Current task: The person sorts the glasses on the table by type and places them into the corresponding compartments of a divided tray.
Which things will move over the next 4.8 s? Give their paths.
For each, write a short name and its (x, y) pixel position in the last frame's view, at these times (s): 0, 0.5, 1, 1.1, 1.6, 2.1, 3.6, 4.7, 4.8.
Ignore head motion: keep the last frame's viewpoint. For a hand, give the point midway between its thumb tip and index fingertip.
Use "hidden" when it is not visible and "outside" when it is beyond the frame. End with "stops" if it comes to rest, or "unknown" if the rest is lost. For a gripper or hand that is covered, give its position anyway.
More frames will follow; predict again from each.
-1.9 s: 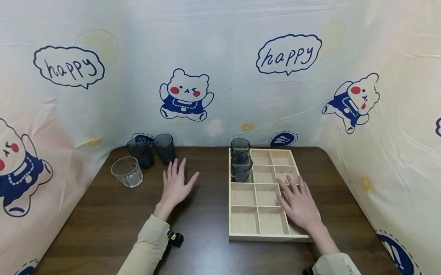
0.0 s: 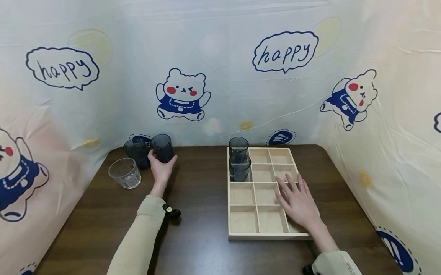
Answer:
dark gray glass tumbler: (162, 148) (163, 147) (162, 147) (162, 147) (166, 151) (170, 158) (209, 171) (237, 182) (239, 183)
left hand: (157, 152) (157, 149) (155, 149) (155, 148) (159, 151) (164, 158) (205, 172) (233, 184) (234, 184)

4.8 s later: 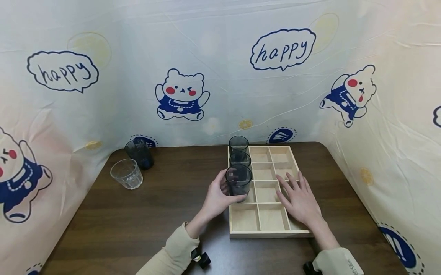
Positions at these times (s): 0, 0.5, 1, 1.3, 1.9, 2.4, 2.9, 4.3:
left hand: (234, 183) (239, 185) (237, 187) (237, 188) (235, 189) (223, 188) (190, 174) (140, 158)

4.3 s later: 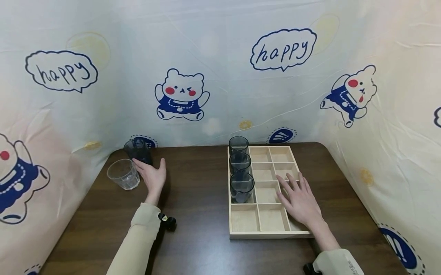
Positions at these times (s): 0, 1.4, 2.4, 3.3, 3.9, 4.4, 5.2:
dark gray glass tumbler: (138, 151) (136, 149) (160, 155) (189, 170) (204, 183) (224, 196) (240, 203)
left hand: (140, 158) (130, 149) (153, 154) (183, 169) (200, 184) (218, 199) (235, 205)

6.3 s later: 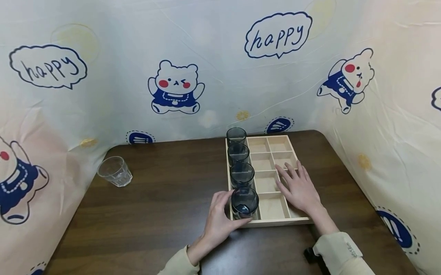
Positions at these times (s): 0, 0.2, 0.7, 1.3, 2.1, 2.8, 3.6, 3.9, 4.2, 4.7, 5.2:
left hand: (238, 206) (238, 207) (236, 205) (216, 198) (160, 183) (109, 178) (97, 173) (99, 172) (104, 171) (108, 168) (114, 164)

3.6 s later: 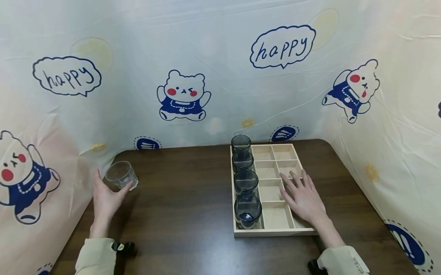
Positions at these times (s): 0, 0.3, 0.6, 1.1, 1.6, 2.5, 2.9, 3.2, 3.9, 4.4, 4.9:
clear faceted glass: (122, 176) (122, 176) (122, 176) (123, 176) (128, 174) (163, 163) (179, 157) (189, 152) (217, 136) (240, 130) (254, 131)
left hand: (106, 176) (107, 175) (112, 174) (116, 171) (122, 168) (153, 155) (169, 150) (180, 144) (208, 130) (234, 126) (249, 126)

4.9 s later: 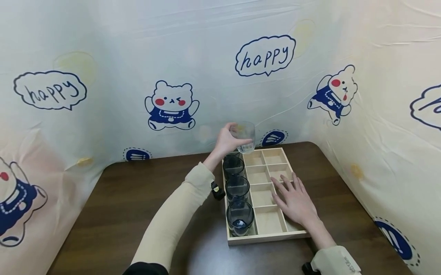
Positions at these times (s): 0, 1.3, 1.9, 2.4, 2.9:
clear faceted glass: (243, 137) (255, 150) (255, 151) stops
left hand: (238, 131) (251, 147) (250, 150) stops

